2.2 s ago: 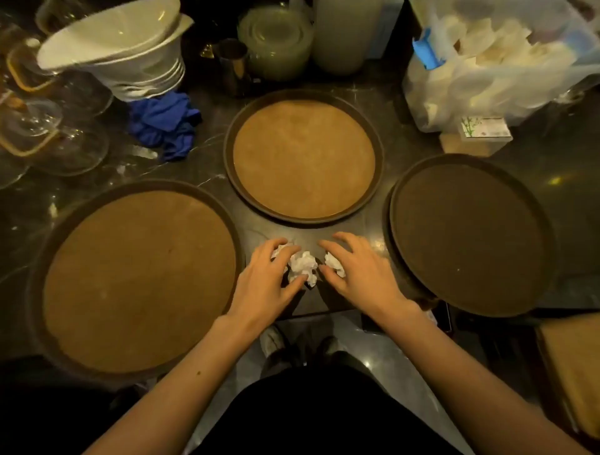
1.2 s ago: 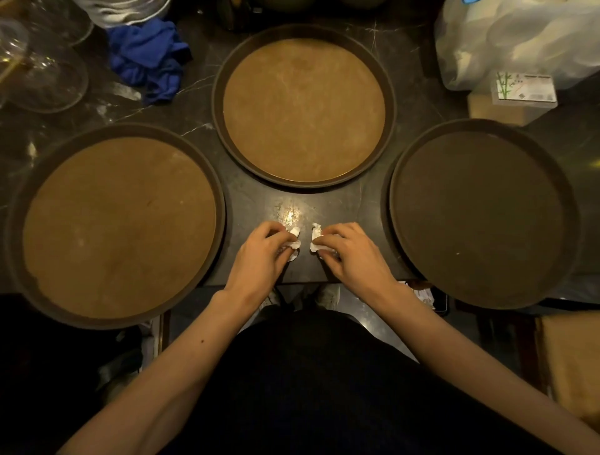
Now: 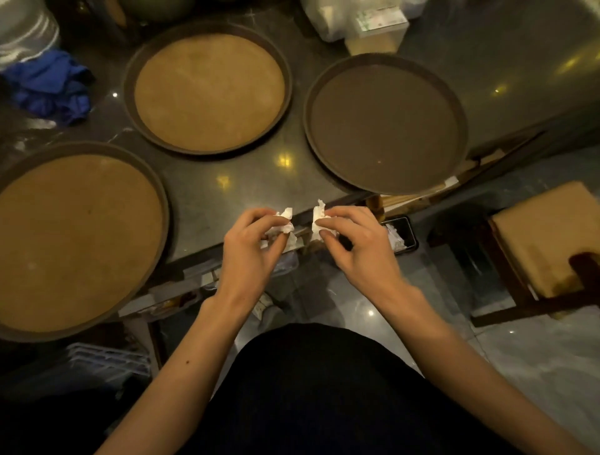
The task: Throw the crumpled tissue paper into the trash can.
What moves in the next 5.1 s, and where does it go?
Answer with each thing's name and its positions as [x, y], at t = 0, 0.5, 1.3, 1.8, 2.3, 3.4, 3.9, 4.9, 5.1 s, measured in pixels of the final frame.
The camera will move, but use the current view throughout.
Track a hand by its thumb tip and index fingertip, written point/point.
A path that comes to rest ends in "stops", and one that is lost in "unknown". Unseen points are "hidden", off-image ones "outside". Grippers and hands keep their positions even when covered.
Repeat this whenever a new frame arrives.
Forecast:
crumpled white tissue wad: [282, 223] [484, 332] [503, 305] [501, 275] [497, 268] [386, 245] [382, 241] hidden hidden
small crumpled white tissue: [321, 221] [533, 338] [552, 310] [539, 277] [520, 260] [408, 244] [401, 241] hidden hidden
left hand: [286, 234]/[288, 224] [489, 341]/[495, 330] [508, 309]/[509, 300] [504, 279]/[506, 272] [504, 267]/[498, 260] [391, 246]/[387, 241] [388, 242]/[383, 236] [427, 250]/[420, 244] [459, 256]/[449, 246]
right hand: [325, 233]/[322, 222] [529, 351]/[527, 341] [545, 321]/[542, 313] [539, 289]/[532, 281] [521, 268]/[513, 263] [407, 245]/[402, 241] [400, 242]/[396, 236] [443, 247]/[438, 237] [477, 252]/[471, 236]

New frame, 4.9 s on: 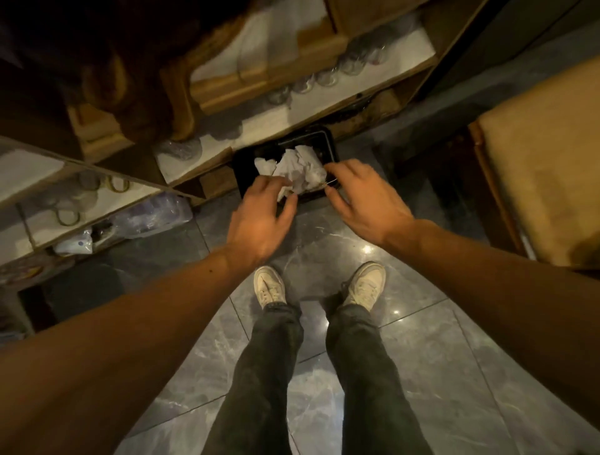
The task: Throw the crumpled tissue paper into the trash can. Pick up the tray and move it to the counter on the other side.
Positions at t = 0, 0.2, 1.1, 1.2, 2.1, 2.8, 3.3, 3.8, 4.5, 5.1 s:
left hand: [295, 196]/[292, 183] [298, 217]/[294, 192] unknown
right hand: [330, 188]/[328, 166] [345, 206]/[344, 162] unknown

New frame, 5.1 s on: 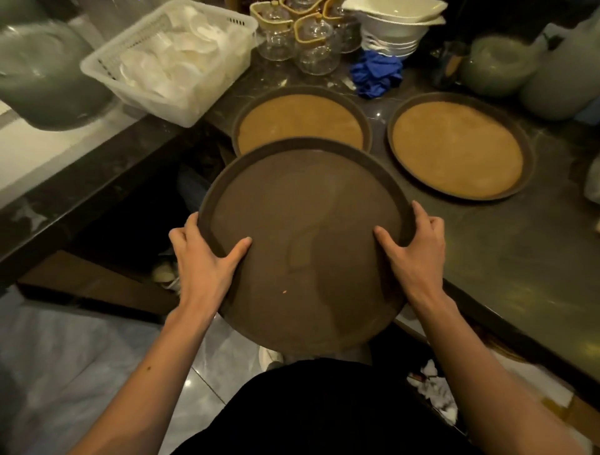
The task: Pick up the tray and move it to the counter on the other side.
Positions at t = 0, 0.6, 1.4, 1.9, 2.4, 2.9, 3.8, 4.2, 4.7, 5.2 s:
dark brown round tray: [307, 246] [276, 194] [307, 139] [303, 131] [302, 133] [300, 136] [300, 138] [300, 138] [295, 137] [296, 126]
left hand: [249, 237]/[196, 209] [228, 185]/[187, 161] [266, 128]/[232, 113] [265, 124]/[236, 109] [265, 128]/[237, 113] [264, 131]/[237, 116] [265, 131]/[234, 112] [270, 127]/[241, 101] [267, 123]/[247, 106] [270, 106]/[250, 90]
right hand: [379, 225]/[418, 197] [343, 183]/[385, 164] [358, 133]/[384, 125] [350, 130]/[377, 122] [349, 132]/[376, 125] [348, 135]/[375, 128] [349, 145]/[378, 130] [349, 142]/[379, 136] [336, 153]/[369, 161] [345, 144]/[369, 154]

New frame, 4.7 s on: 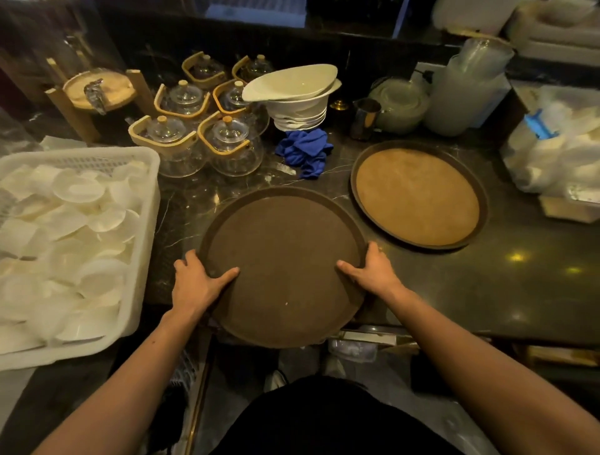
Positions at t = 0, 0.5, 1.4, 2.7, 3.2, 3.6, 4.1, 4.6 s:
dark brown round tray: [283, 266] [283, 258] [391, 224] [425, 193] [419, 196] stops
left hand: [240, 267]/[193, 253] [236, 249]/[192, 236] [345, 206]/[306, 189] [363, 180]/[352, 171] [357, 182]/[346, 173] [361, 184]/[347, 173] [366, 189]/[353, 180] [361, 189]/[347, 181]
right hand: [337, 262]/[365, 248] [344, 251]/[368, 245] [471, 220]/[482, 223] [492, 192]/[494, 190] [485, 193]/[486, 192] [484, 195]/[489, 192] [478, 183]/[487, 178] [480, 184]/[481, 183]

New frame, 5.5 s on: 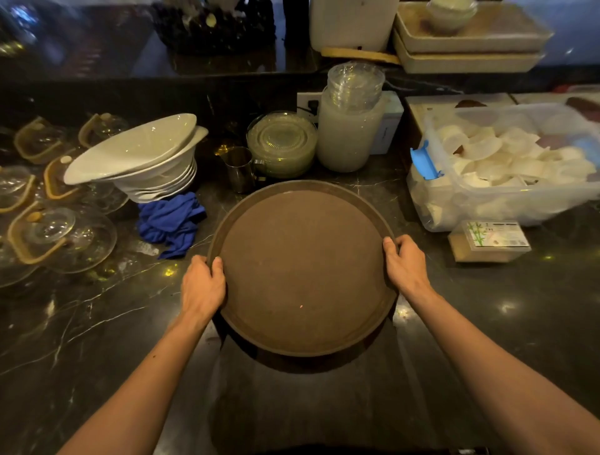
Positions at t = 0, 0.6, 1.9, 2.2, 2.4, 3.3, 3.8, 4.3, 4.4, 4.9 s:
dark brown round tray: [304, 267] [316, 291] hidden hidden hidden hidden hidden hidden hidden hidden
left hand: [217, 256]/[212, 267] [154, 272]/[158, 282] unknown
right hand: [387, 237]/[390, 252] [456, 227]/[455, 248] unknown

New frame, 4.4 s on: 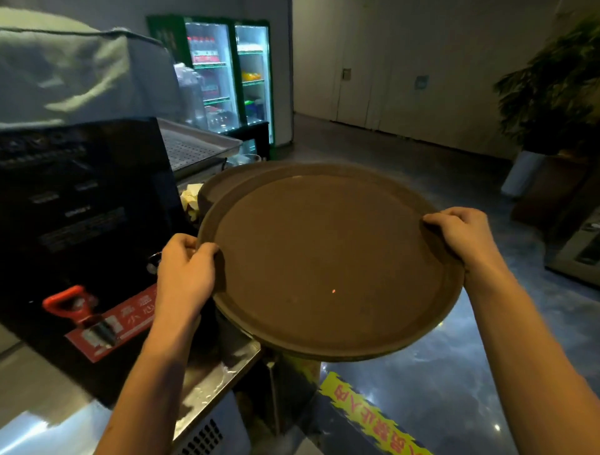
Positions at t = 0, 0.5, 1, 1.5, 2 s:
dark brown round tray: [331, 261] [312, 205] [290, 200] [282, 200] [283, 193]
left hand: [212, 240]/[209, 245] [235, 214]/[229, 213] [226, 208]/[220, 209] [222, 211]/[221, 219] [236, 212]/[221, 211]
right hand: [423, 213]/[418, 224] [361, 165]/[362, 176] [332, 165]/[334, 171] [324, 166]/[324, 170] [336, 172]/[330, 170]

